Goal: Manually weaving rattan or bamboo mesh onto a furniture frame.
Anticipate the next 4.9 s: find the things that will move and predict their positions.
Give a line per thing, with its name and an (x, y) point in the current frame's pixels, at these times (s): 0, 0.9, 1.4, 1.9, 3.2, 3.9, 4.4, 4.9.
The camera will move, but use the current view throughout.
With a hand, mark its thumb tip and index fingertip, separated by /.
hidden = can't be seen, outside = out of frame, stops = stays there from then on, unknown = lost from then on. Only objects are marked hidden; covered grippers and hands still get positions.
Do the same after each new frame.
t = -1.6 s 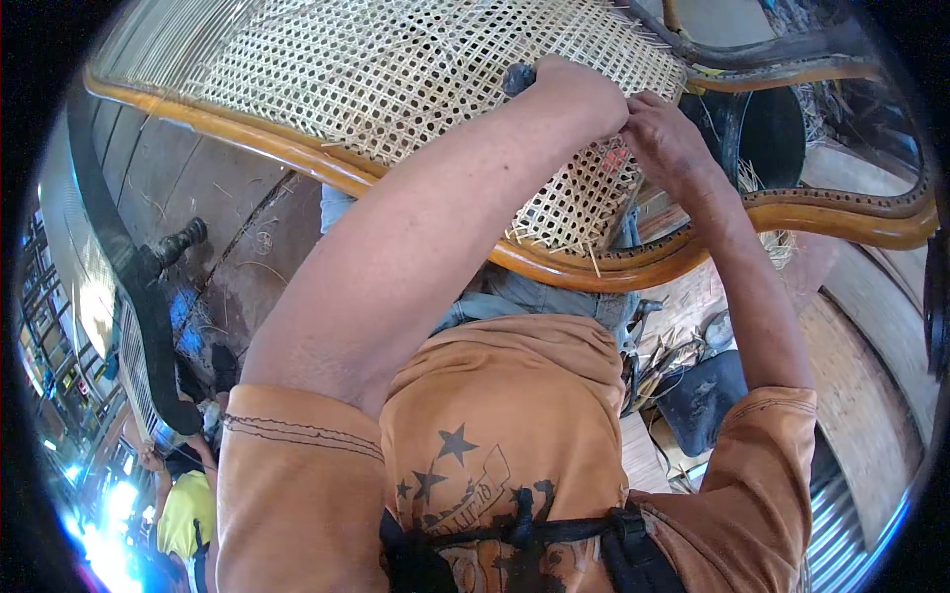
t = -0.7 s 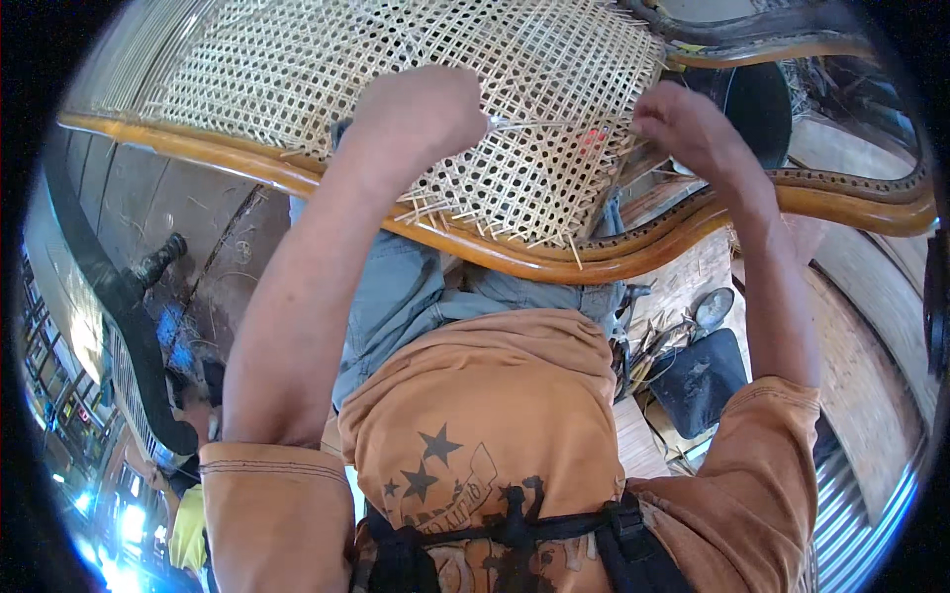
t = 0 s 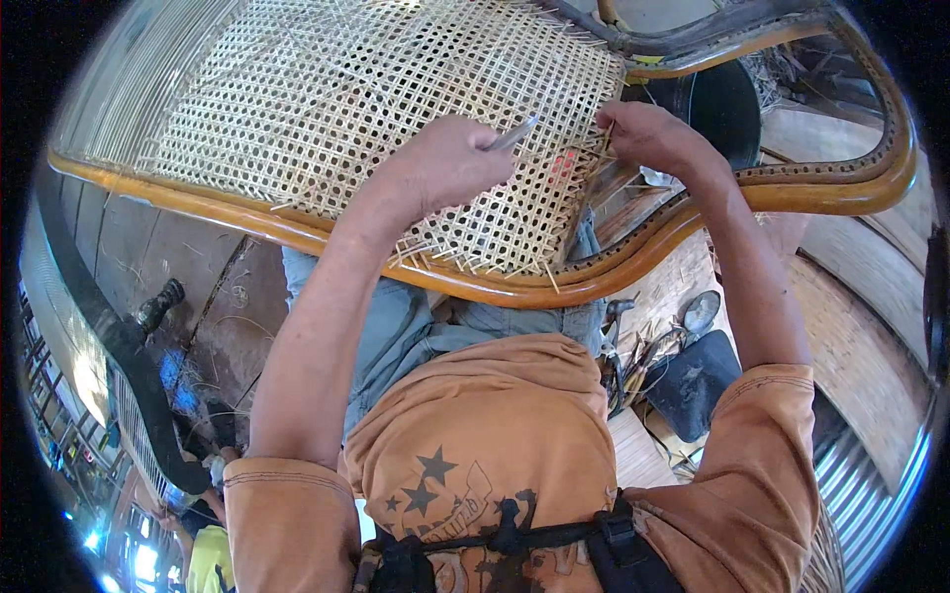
knife with dark wrapped handle: (487, 147) (353, 249) (327, 269) (322, 269) hidden (441, 349) hidden hidden
black-handled pruning shears: hidden hidden hidden hidden hidden (633, 364) (606, 359) (633, 353)
long thin rattan stick: hidden hidden hidden hidden hidden hidden (516, 282) (541, 307)
thin cane strand offcut: (609, 136) hidden hidden hidden hidden (666, 291) hidden hidden
left hand: (499, 168)/(490, 177) (360, 258)/(354, 257) (331, 288)/(331, 289) (329, 290)/(331, 290) (345, 301)/(340, 292) (446, 366)/(447, 347) (503, 327)/(498, 303) (497, 327)/(492, 307)
right hand: (618, 140)/(605, 122) (582, 151)/(562, 138) (578, 154)/(560, 142) (597, 111)/(600, 109) (588, 119)/(602, 132) (666, 294)/(669, 285) (600, 371)/(609, 359) (605, 355)/(609, 324)

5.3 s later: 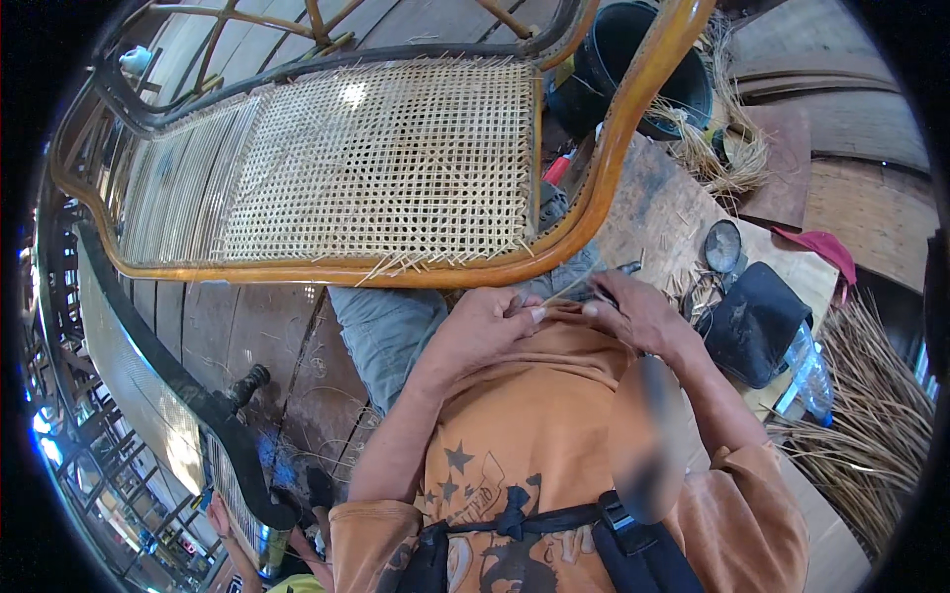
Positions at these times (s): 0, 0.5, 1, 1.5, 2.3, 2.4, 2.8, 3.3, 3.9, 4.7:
knife with dark wrapped handle: hidden (536, 289) (571, 312) (518, 278) (424, 257) (414, 255) (417, 246) (415, 236) (414, 237) (381, 279)
black-handled pruning shears: (607, 296) (621, 282) (612, 310) (646, 329) stops
long thin rattan stick: (557, 295) (531, 322) hidden hidden hidden hidden hidden hidden hidden hidden
left hand: (537, 315)/(534, 312) (556, 307)/(549, 309) (559, 320)/(559, 312) (524, 279)/(509, 284) (484, 238)/(474, 244) (483, 235)/(475, 241) (485, 236)/(479, 238) (483, 234)/(478, 234) (494, 237)/(477, 233) (471, 242)/(452, 249)
right hand: (589, 305)/(597, 282) (615, 294)/(620, 293) (614, 323)/(601, 311) (547, 270)/(543, 262) (538, 211)/(548, 206) (538, 211)/(550, 207) (541, 212)/(553, 210) (536, 217)/(545, 213) (536, 206)/(542, 202) (506, 239)/(511, 237)

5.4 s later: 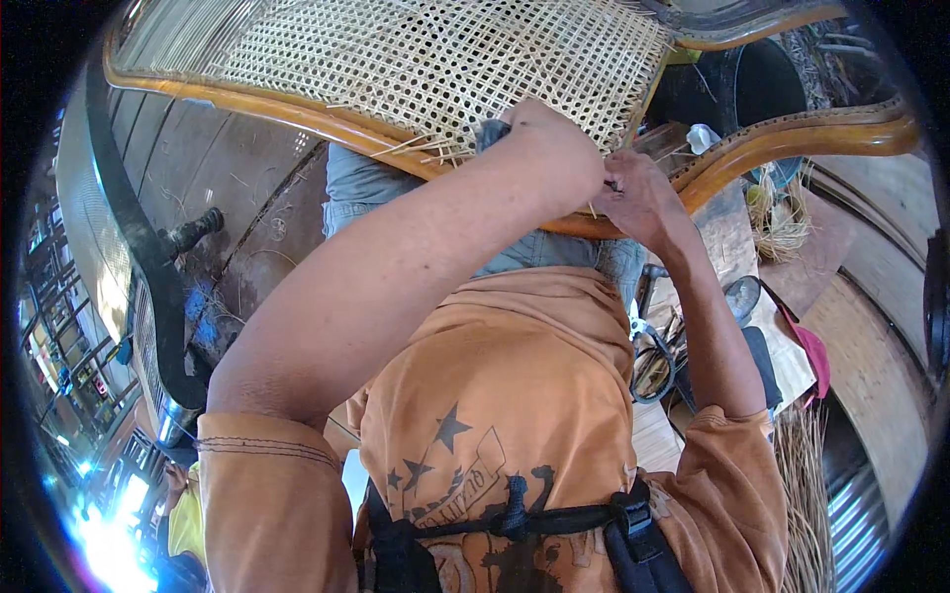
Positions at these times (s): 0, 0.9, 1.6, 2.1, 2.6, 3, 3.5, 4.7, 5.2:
knife with dark wrapped handle: (494, 135) (488, 124) (400, 166) (542, 162) (541, 167) (535, 173) (541, 175) (523, 186) (525, 198)
left hand: (554, 176)/(546, 171) (557, 172)/(556, 160) (511, 180)/(484, 169) (544, 184)/(514, 176) (534, 183)/(517, 182) (526, 194)/(507, 191) (544, 191)/(517, 189) (538, 193)/(501, 202) (522, 204)/(502, 207)
right hand: (598, 187)/(602, 191) (601, 191)/(581, 175) (597, 188)/(592, 181) (590, 189)/(585, 181) (583, 187)/(581, 179) (627, 157)/(630, 154) (617, 184)/(624, 183) (613, 169)/(627, 169) (609, 170)/(617, 170)

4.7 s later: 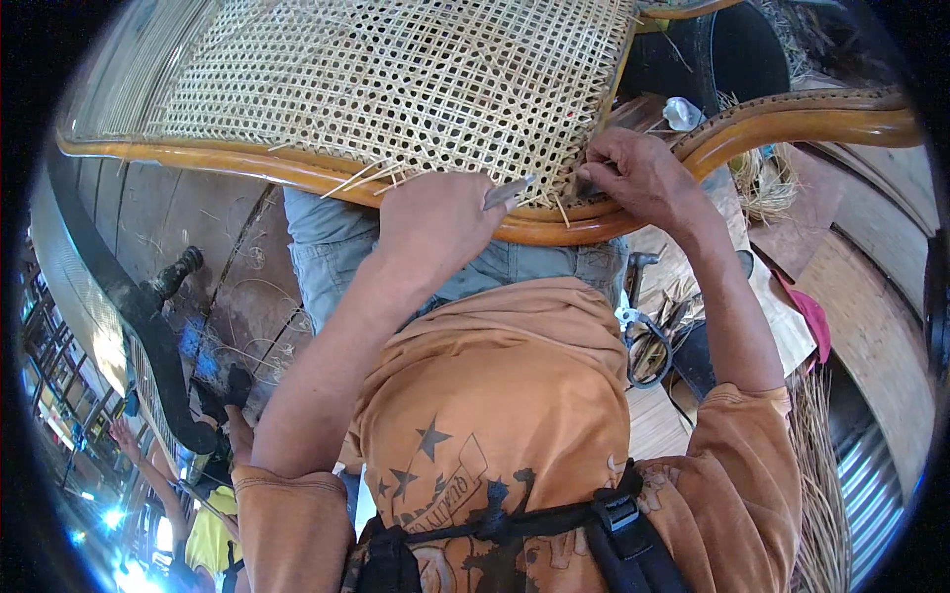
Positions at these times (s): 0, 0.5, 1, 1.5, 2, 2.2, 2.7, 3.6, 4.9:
knife with dark wrapped handle: (490, 197) (494, 209) (508, 138) (550, 157) (505, 148) (478, 138) (529, 136) (547, 154) (544, 164)
long thin rattan stick: hidden hidden (500, 213) (519, 206) (504, 202) (500, 210) (498, 207) (510, 209) (512, 207)
short rattan peg: hidden hidden hidden (698, 208) (671, 156) (662, 141) (642, 112) (662, 149) (629, 186)
left hand: (507, 204)/(469, 216) (491, 217)/(471, 221) (522, 159)/(497, 172) (569, 180)/(561, 186) (555, 146)/(548, 148) (529, 131)/(528, 139) (550, 165)/(514, 162) (582, 167)/(566, 171) (587, 174)/(576, 178)
right hand: (585, 165)/(601, 161) (582, 165)/(590, 162) (607, 171)/(605, 159) (723, 200)/(728, 189) (665, 123)/(663, 110) (654, 112)/(663, 91) (663, 127)/(660, 111) (689, 119)/(685, 116) (653, 204)/(647, 209)

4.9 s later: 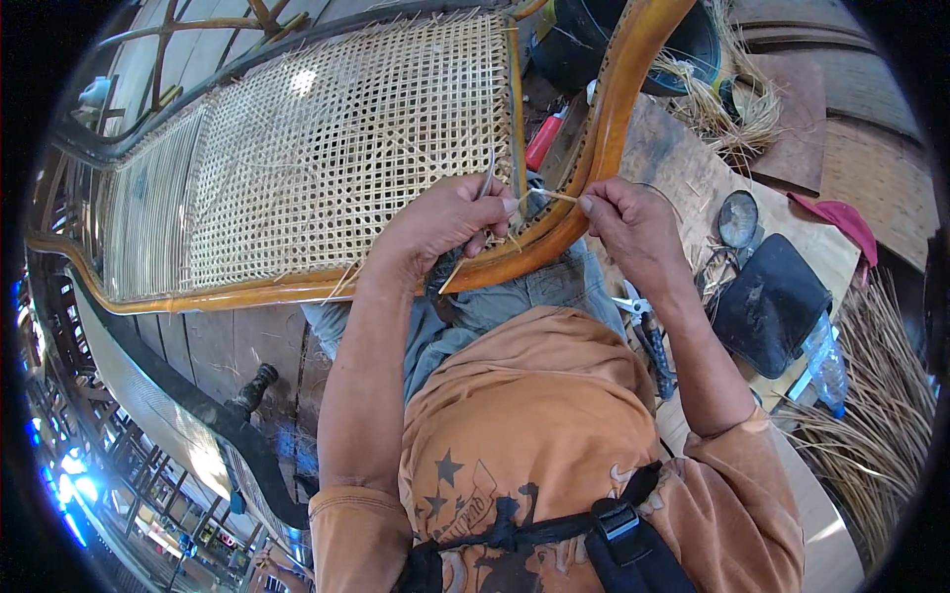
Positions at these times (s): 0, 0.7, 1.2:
knife with dark wrapped handle: (473, 215) (471, 208) (453, 216)
short rattan peg: (558, 196) (546, 195) (676, 193)
left hand: (512, 205)/(509, 213) (508, 205)/(505, 213) (487, 199)/(481, 210)
right hand: (586, 200)/(589, 206) (585, 208)/(579, 197) (700, 224)/(701, 208)

